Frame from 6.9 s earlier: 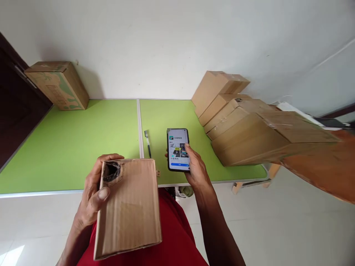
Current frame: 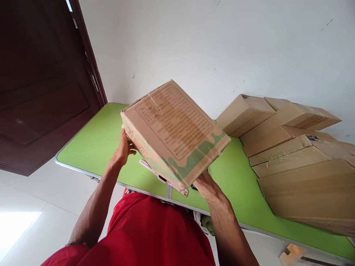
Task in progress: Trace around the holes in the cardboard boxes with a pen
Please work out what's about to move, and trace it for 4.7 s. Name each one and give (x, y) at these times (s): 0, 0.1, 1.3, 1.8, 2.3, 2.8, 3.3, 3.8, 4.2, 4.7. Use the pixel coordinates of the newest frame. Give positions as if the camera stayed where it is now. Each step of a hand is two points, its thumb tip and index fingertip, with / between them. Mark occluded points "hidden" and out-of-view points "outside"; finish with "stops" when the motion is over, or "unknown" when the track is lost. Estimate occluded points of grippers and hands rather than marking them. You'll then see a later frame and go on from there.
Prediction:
coconut-print box marked 2422: (173, 134) (172, 131) (181, 166) (123, 184) (168, 171) (185, 187) (195, 178) (191, 179) (190, 179) (188, 182)
right hand: (176, 168)/(171, 153) (174, 161)/(176, 146) unknown

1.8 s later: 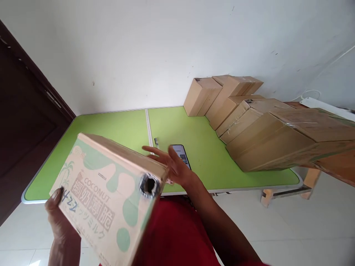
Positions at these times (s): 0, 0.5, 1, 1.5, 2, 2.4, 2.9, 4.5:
coconut-print box marked 2422: (105, 198) (136, 170) (158, 179) (163, 168) (159, 171) (159, 170) (158, 174) (151, 178)
left hand: (62, 184)/(77, 176) (76, 208)/(95, 176) (138, 155)/(137, 127) (148, 143)/(153, 132) (148, 147)/(154, 132) (151, 154)/(155, 135) (144, 151)/(145, 131) (138, 150)/(132, 132)
right hand: (165, 143)/(140, 151) (179, 160)/(158, 129) (155, 156)/(136, 142) (163, 155)/(149, 142) (166, 152)/(146, 139) (162, 149)/(154, 135) (161, 152)/(155, 147) (187, 130)/(187, 119)

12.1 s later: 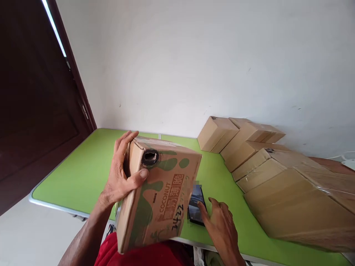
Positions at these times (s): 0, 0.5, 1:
coconut-print box marked 2422: (158, 192) (208, 137) (230, 151)
left hand: (147, 170)/(139, 135) (224, 151)/(208, 126) (222, 167)/(205, 143)
right hand: (201, 200)/(205, 199) (190, 160)/(221, 149) (232, 175)/(258, 171)

